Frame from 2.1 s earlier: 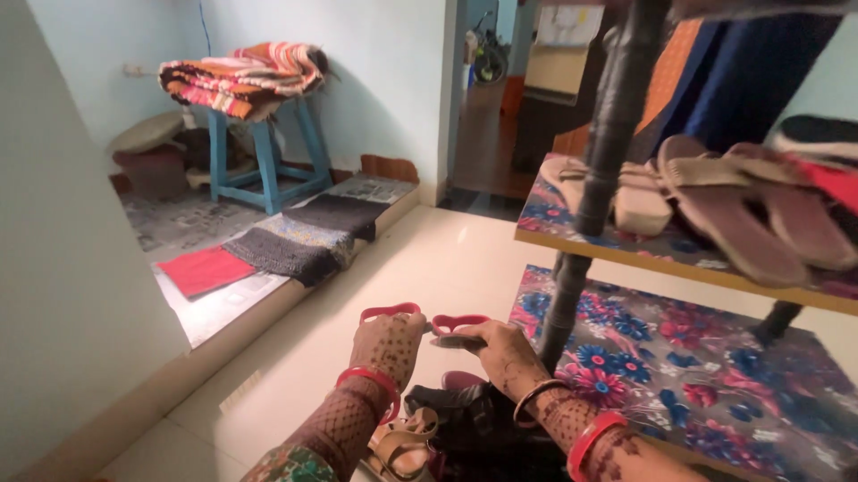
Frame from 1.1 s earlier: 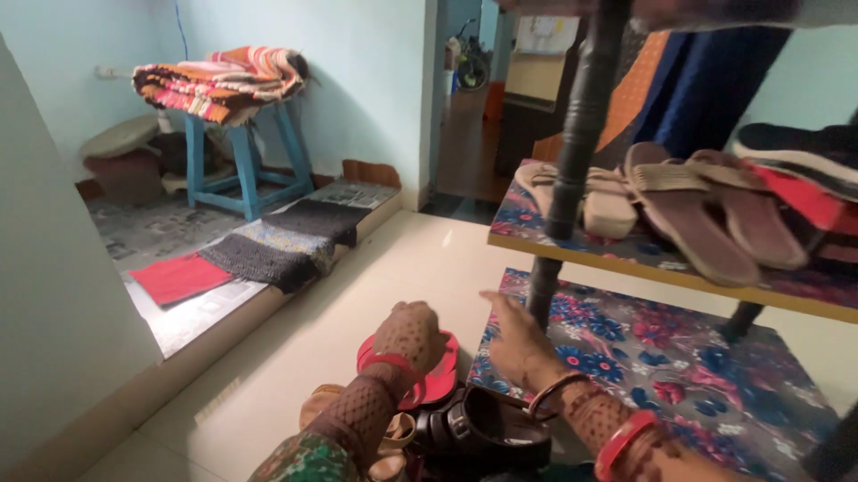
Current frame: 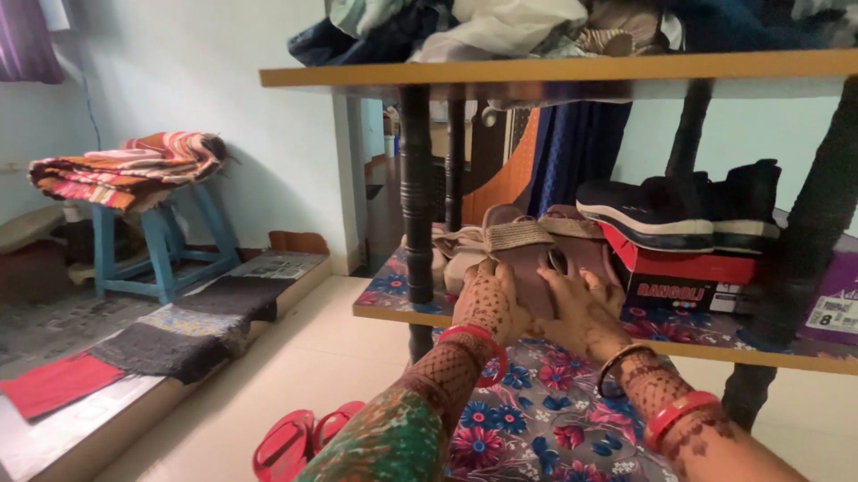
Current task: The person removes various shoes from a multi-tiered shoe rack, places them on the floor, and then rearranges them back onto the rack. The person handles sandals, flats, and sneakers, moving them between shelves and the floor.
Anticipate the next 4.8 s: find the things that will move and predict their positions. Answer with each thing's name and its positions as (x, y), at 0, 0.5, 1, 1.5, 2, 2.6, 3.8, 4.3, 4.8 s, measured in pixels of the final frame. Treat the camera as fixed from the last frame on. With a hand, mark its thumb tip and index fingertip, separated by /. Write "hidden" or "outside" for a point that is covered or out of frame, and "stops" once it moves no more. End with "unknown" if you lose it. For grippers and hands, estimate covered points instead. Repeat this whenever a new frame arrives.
mauve slide with woven strap: (520, 254) (518, 263) (520, 272) (519, 269) (491, 243) (505, 264) (782, 244) outside outside
mauve slide with woven strap: (582, 248) (581, 256) (578, 255) (580, 245) (532, 252) (529, 243) (757, 383) (856, 459) outside
left hand: (526, 320)/(504, 272) (530, 276)/(488, 252) (506, 281)/(493, 242) (509, 281)/(493, 247) (509, 250)/(496, 262) (522, 272)/(484, 267) (772, 266)/(733, 212) (789, 402)/(769, 338) outside
right hand: (533, 325)/(545, 271) (534, 313)/(549, 269) (577, 308)/(590, 276) (602, 285)/(594, 258) (556, 316)/(536, 276) (586, 294)/(583, 290) (783, 287)/(756, 275) outside outside

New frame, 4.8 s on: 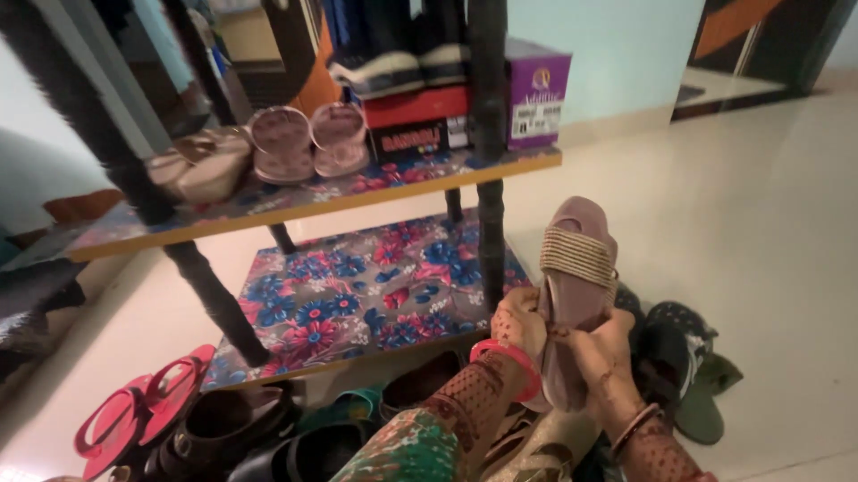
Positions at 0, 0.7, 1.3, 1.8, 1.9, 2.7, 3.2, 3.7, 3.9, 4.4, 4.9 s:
mauve slide with woven strap: (576, 288) (626, 305) (623, 316) (638, 319) (646, 322) (646, 397) stops
mauve slide with woven strap: (547, 335) (566, 329) (568, 328) (585, 338) (592, 337) (578, 417) stops
pink flip-flop with white straps: (282, 145) (282, 145) (282, 145) (282, 145) (282, 145) (282, 145) (282, 145) (282, 145) (282, 145) (264, 154) (264, 152)
beige wedge sandal: (214, 167) (214, 167) (214, 167) (214, 167) (214, 167) (214, 167) (214, 167) (214, 167) (214, 167) (217, 146) (200, 147)
left hand: (536, 312)/(535, 290) (549, 327)/(552, 300) (564, 350)/(552, 330) (584, 388)/(559, 326) (581, 392)/(568, 317) (421, 277)/(428, 224) (130, 182)/(110, 119) (185, 206)/(181, 143) (231, 144)/(206, 134) (250, 152)/(235, 141) (231, 175)/(208, 165)
right hand: (551, 322)/(594, 312) (583, 345)/(649, 322) (572, 357)/(629, 327) (593, 349)/(653, 320) (594, 351)/(652, 322) (406, 298)/(431, 203) (210, 136)/(182, 37) (282, 187)/(284, 175) (282, 200)/(285, 177) (266, 202)/(274, 174) (272, 205)/(272, 173)

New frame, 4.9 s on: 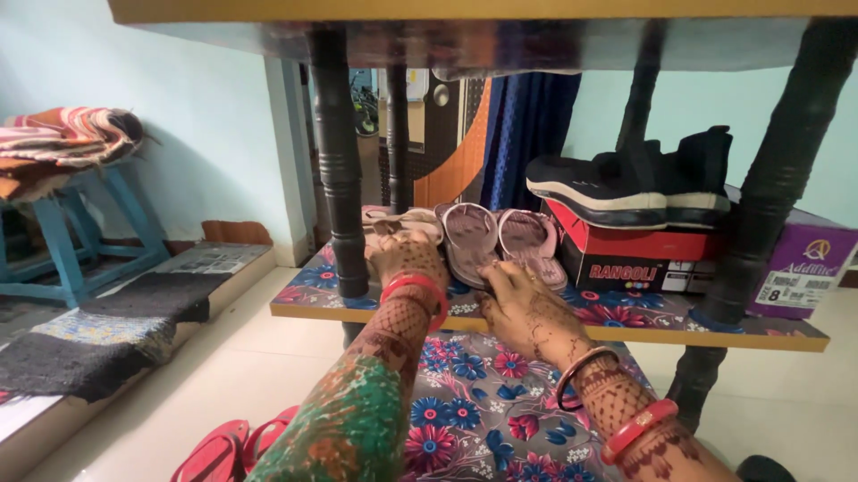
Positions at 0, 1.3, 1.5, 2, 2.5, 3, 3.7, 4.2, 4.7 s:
pink flip-flop with white straps: (471, 242) (464, 236) (465, 233) (462, 232) (476, 266) (731, 306) outside outside outside
beige wedge sandal: (417, 228) (412, 242) (409, 239) (413, 242) (402, 281) (586, 326) (773, 461) outside outside
left hand: (436, 259)/(415, 243) (422, 273)/(415, 255) (420, 268)/(411, 249) (429, 283)/(415, 261) (412, 318)/(417, 295) (569, 335)/(546, 265) outside outside outside
right hand: (482, 303)/(484, 269) (462, 289)/(485, 250) (471, 279)/(486, 255) (480, 272)/(474, 246) (507, 309)/(507, 284) (821, 257)/(785, 200) outside outside outside

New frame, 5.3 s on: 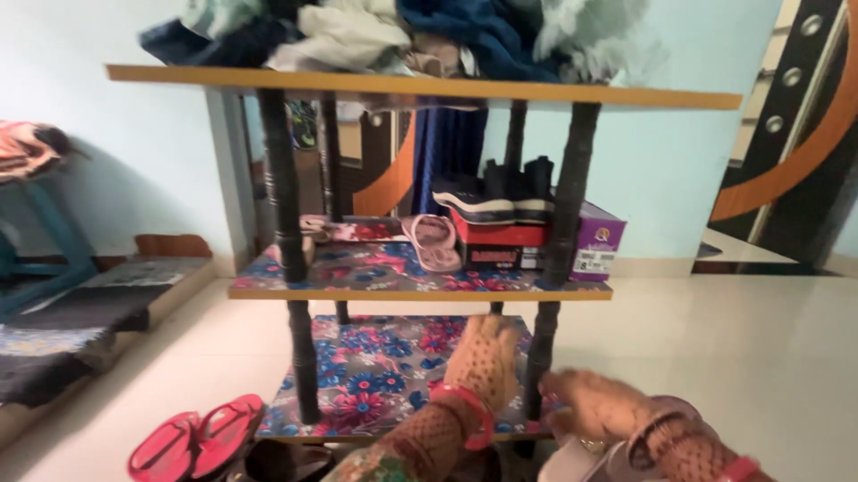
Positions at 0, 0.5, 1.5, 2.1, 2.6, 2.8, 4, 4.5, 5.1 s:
pink flip-flop with white straps: (433, 242) (433, 242) (424, 232) (430, 232) (432, 234) (432, 233) (432, 233) (429, 233) (416, 230)
left hand: (509, 359)/(515, 334) (391, 243)/(381, 216) (353, 252)/(347, 240) (385, 251)/(376, 245) (357, 253)/(331, 241) (358, 259)/(340, 261) (347, 241)/(323, 228) (354, 254)/(341, 248) (346, 250)/(336, 242)
right hand: (555, 420)/(543, 392) (440, 260)/(433, 226) (394, 258)/(406, 260) (406, 261)/(418, 239) (407, 259)/(425, 238) (406, 259)/(426, 236) (406, 260)/(425, 242) (406, 258)/(429, 242) (398, 250)/(427, 222)

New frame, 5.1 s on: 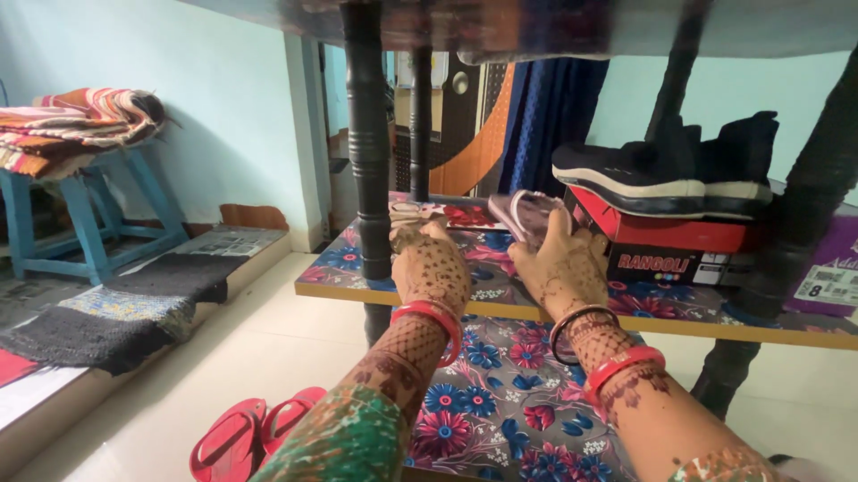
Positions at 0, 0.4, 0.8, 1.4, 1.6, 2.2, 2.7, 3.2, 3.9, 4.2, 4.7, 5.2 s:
pink flip-flop with white straps: (531, 220) (527, 226) (532, 223) (552, 263) (632, 282) outside hidden outside outside (563, 475) outside outside
beige wedge sandal: (413, 222) (415, 221) (418, 220) (460, 244) (480, 221) (807, 358) outside outside outside outside outside outside
left hand: (444, 243)/(429, 232) (437, 231)/(431, 241) (444, 244)/(435, 241) (491, 258)/(460, 251) (504, 218)/(460, 224) outside/(706, 277) outside/(728, 413) outside outside outside/(407, 480) outside outside/(416, 472)
right hand: (514, 248)/(556, 210) (505, 263)/(542, 228) (509, 266)/(536, 256) (537, 307)/(568, 267) (584, 242)/(577, 262) (845, 264)/(794, 299) outside outside outside outside/(617, 467) outside outside

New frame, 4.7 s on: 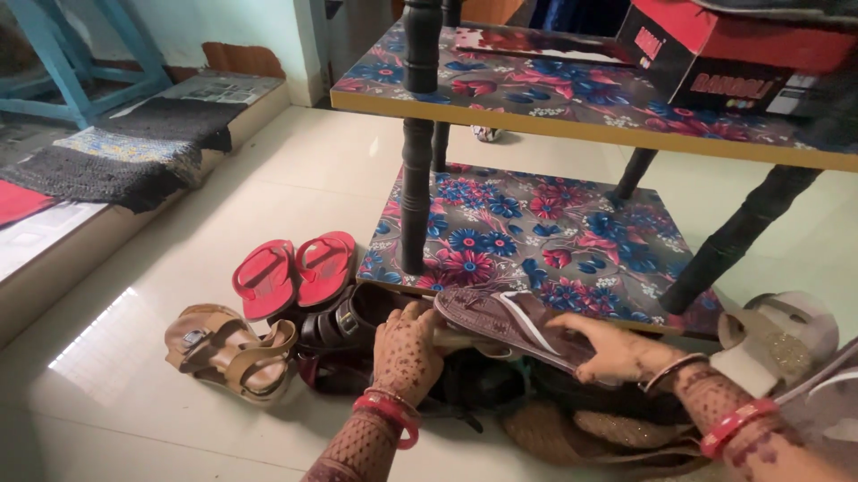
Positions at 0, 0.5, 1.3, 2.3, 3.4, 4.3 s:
pink flip-flop with white straps: (516, 325) (510, 329) (512, 332) (662, 441) hidden hidden
beige wedge sandal: (469, 343) (468, 345) (492, 358) hidden hidden hidden
left hand: (438, 349)/(438, 314) (442, 355)/(451, 300) (464, 340)/(471, 304) (735, 182)/(819, 36) (615, 71)/(569, 30) (617, 43)/(578, 9)
right hand: (579, 376)/(546, 325) (570, 373)/(545, 326) (560, 340)/(549, 308) (781, 167)/(771, 62) (658, 118)/(664, 115) outside

